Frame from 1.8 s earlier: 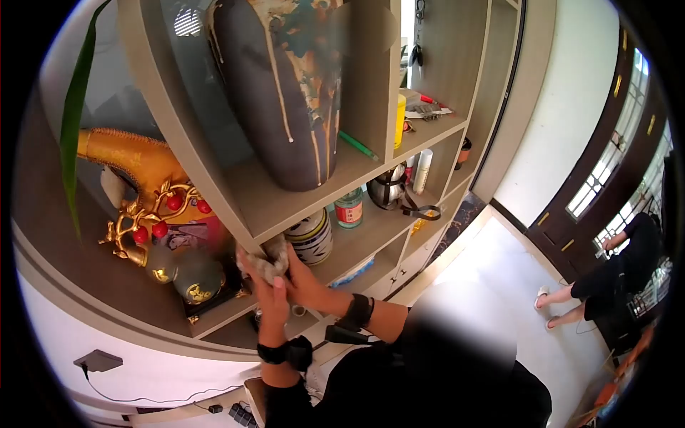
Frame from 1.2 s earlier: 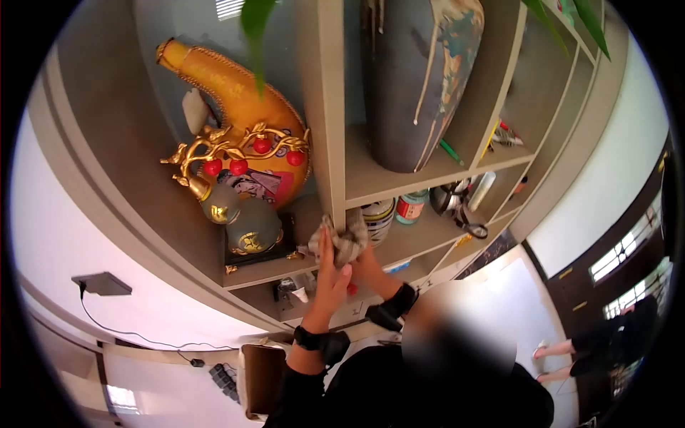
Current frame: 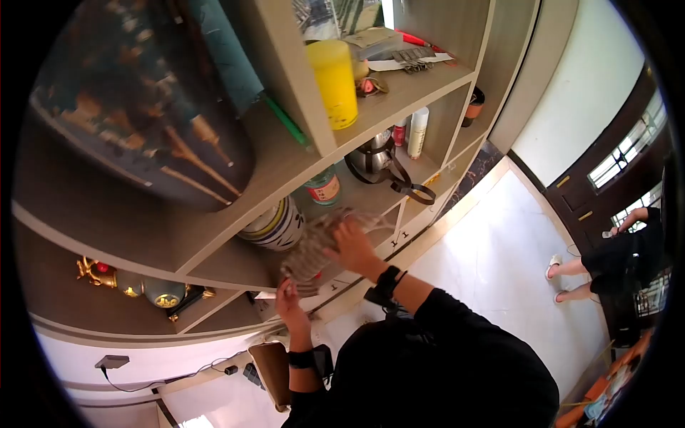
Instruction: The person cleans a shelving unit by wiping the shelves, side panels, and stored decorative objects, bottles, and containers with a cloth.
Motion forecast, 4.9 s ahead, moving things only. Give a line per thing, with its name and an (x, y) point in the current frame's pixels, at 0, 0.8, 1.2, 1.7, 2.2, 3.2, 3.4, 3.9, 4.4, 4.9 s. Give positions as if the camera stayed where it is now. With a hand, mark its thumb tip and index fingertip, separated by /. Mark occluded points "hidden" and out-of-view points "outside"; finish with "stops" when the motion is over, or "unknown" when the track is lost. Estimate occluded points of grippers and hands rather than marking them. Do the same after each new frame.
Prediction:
striped beige cloth: (319, 248) (317, 280) (314, 282) (250, 347) (255, 357) (227, 375) (231, 373) (233, 370) (228, 373) (206, 346)
glass bottle with red cap and label: (322, 185) (322, 185) (322, 185) (322, 185) (322, 185) (322, 185) (322, 185) (320, 188) (328, 205) (306, 323)
left hand: (293, 291)/(289, 279) (312, 311)/(307, 304) (282, 335)/(277, 328) (230, 355)/(228, 337) (245, 352)/(252, 346) (220, 386)/(219, 375) (223, 384)/(223, 373) (225, 379)/(225, 368) (220, 381)/(219, 368) (185, 355)/(193, 333)
right hand: (325, 249)/(336, 230) (339, 278)/(330, 263) (345, 255)/(334, 246) (252, 347)/(249, 337) (247, 334)/(253, 328) (342, 207)/(350, 180) (323, 185)/(340, 149) (302, 149)/(305, 135) (324, 193)/(328, 192) (338, 336)/(341, 322)

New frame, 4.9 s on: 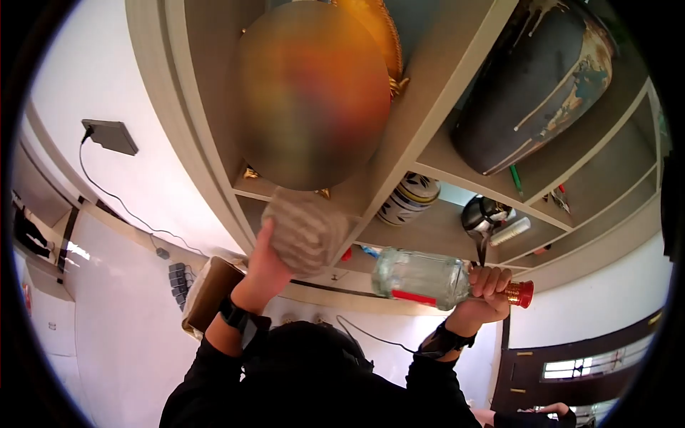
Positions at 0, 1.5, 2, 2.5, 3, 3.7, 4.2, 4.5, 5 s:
striped beige cloth: (306, 231) (341, 249) (328, 263) (316, 263) (323, 247) (344, 227) (338, 244) (343, 239) (366, 262)
glass bottle with red cap and label: (441, 281) (430, 275) (415, 277) (403, 275) (406, 262) (418, 267) (446, 281) (451, 288) (427, 282)
left hand: (272, 218)/(299, 209) (330, 236)/(349, 230) (341, 263)/(357, 253) (355, 283)/(351, 243) (339, 242)/(347, 232) (372, 250)/(384, 235) (350, 243)/(355, 226) (357, 264)/(362, 240) (371, 253)/(389, 259)
right hand: (492, 296)/(500, 288) (484, 285)/(490, 280) (467, 286)/(475, 278) (455, 289)/(465, 279) (458, 269)/(466, 263) (483, 279)/(482, 275) (503, 299)/(506, 294) (507, 307)/(510, 301) (445, 291)/(459, 287)

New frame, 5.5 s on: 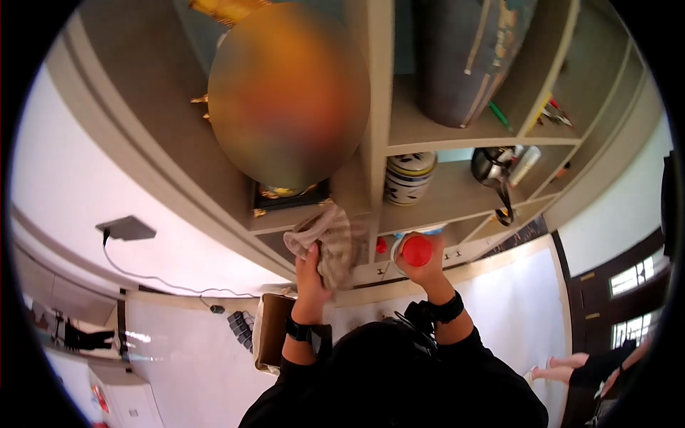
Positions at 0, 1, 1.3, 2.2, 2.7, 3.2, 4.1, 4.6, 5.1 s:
striped beige cloth: (326, 241) (294, 275) (288, 308) (288, 308) (301, 298) (299, 305) (277, 322) (272, 326) (274, 360)
glass bottle with red cap and label: (412, 253) (440, 250) (489, 194) (455, 176) (456, 174) (456, 169) (449, 171) stops
left hand: (324, 250)/(330, 240) (312, 267)/(288, 246) (277, 308)/(274, 296) (271, 308)/(277, 298) (283, 296)/(290, 286) (285, 302)/(293, 293) (261, 322)/(268, 312) (259, 329)/(262, 321) (262, 366)/(264, 358)
right hand: (394, 255)/(401, 248) (444, 241)/(451, 231) (506, 177)/(509, 170) (464, 141)/(463, 134) (470, 146)/(468, 139) (465, 143)/(465, 138) (467, 166)/(480, 151) (427, 150)/(430, 134) (415, 190)/(414, 184)

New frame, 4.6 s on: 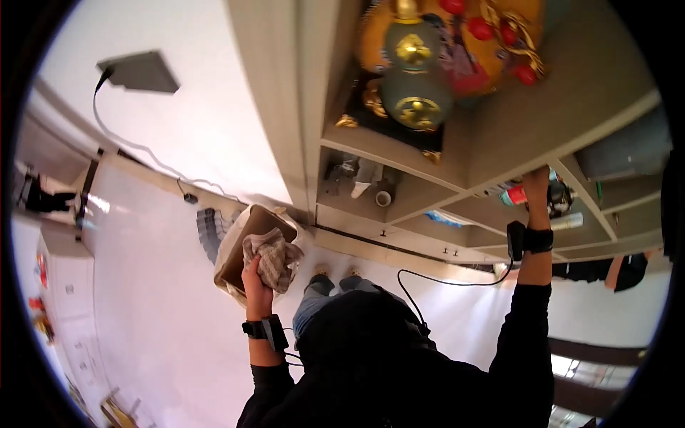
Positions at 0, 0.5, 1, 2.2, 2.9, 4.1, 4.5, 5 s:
striped beige cloth: (274, 258) (255, 296) (332, 286) (321, 293) (349, 268) (357, 284) (358, 276) (362, 284)
white and peach cosmetic tube: (360, 187) (360, 187) (360, 187) (351, 211) (348, 255) (397, 267) (401, 261) (402, 269)
left hand: (257, 257)/(262, 247) (240, 299)/(243, 288) (318, 294)/(318, 284) (311, 311)/(305, 293) (361, 259)/(344, 252) (368, 277)/(356, 274) (372, 273)/(358, 272) (374, 278)/(362, 276)
right hand: (522, 161)/(531, 150) (514, 196)/(517, 191) (370, 235)/(365, 233) (366, 204)/(366, 199) (382, 262)/(372, 254) (417, 266)/(410, 260) (414, 256)/(416, 261) (422, 266)/(413, 260)

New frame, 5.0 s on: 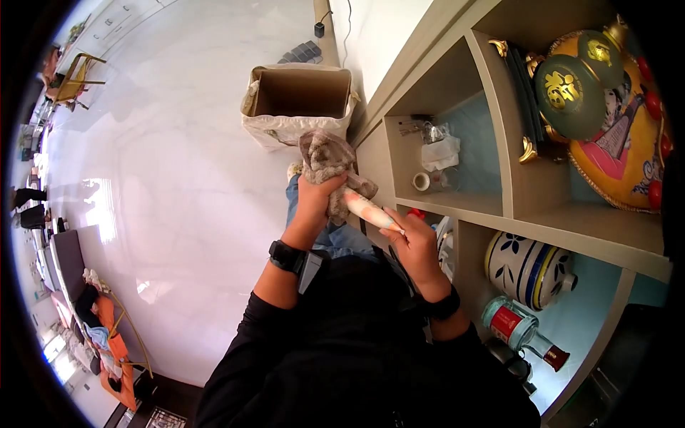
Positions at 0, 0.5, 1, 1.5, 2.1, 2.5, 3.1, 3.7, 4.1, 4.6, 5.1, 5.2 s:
striped beige cloth: (331, 164) (335, 166) (325, 155) (354, 160) (367, 92) (394, 108) (288, 76) (276, 86) (296, 88) (308, 87) (468, 131) (583, 139)
white and peach cosmetic tube: (369, 211) (377, 212) (377, 208) (383, 196) (393, 121) (386, 137) (421, 150) (421, 152) (428, 150) stops
left hand: (346, 175)/(341, 161) (351, 178)/(343, 163) (341, 159)/(329, 148) (368, 169)/(368, 162) (383, 109)/(382, 107) (397, 119)/(402, 118) (290, 65)/(299, 69) (277, 78)/(284, 79) (300, 81)/(307, 83) (307, 82)/(317, 83) (432, 152)/(469, 133) (541, 198)/(576, 179)
right hand: (386, 230)/(389, 216) (396, 220)/(396, 201) (386, 225)/(397, 199) (380, 198)/(379, 189) (391, 148)/(385, 145) (386, 148)/(383, 148) (430, 160)/(425, 163) (434, 154)/(423, 154) (442, 155)/(427, 155) (399, 162)/(395, 163) (411, 255)/(408, 245) (405, 269)/(405, 258)

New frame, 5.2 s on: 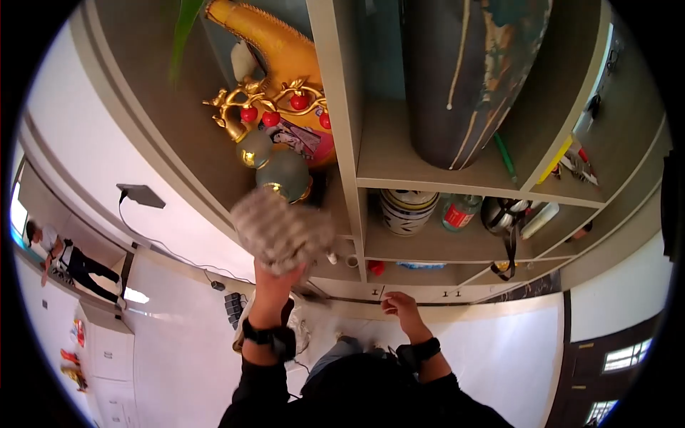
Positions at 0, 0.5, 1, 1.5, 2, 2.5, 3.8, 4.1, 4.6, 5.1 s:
striped beige cloth: (281, 230) (369, 194) (361, 229) (325, 255) (321, 272) (331, 250) (264, 3) outside (334, 142) (352, 164)
left hand: (306, 259)/(300, 235) (357, 190)/(327, 160) (360, 255)/(344, 199) (284, 242)/(308, 206) (303, 272)/(317, 259) (308, 229)/(312, 219) (215, 21)/outside (228, 39)/outside (313, 195)/(330, 142) (330, 212)/(332, 174)
right hand: (392, 298)/(386, 296) (412, 296)/(407, 293) (358, 253)/(393, 220) (359, 269)/(357, 240) (383, 254)/(380, 249) (380, 259)/(420, 232) (304, 20)/outside (303, 26)/outside (328, 174)/(377, 138) (339, 194)/(358, 174)

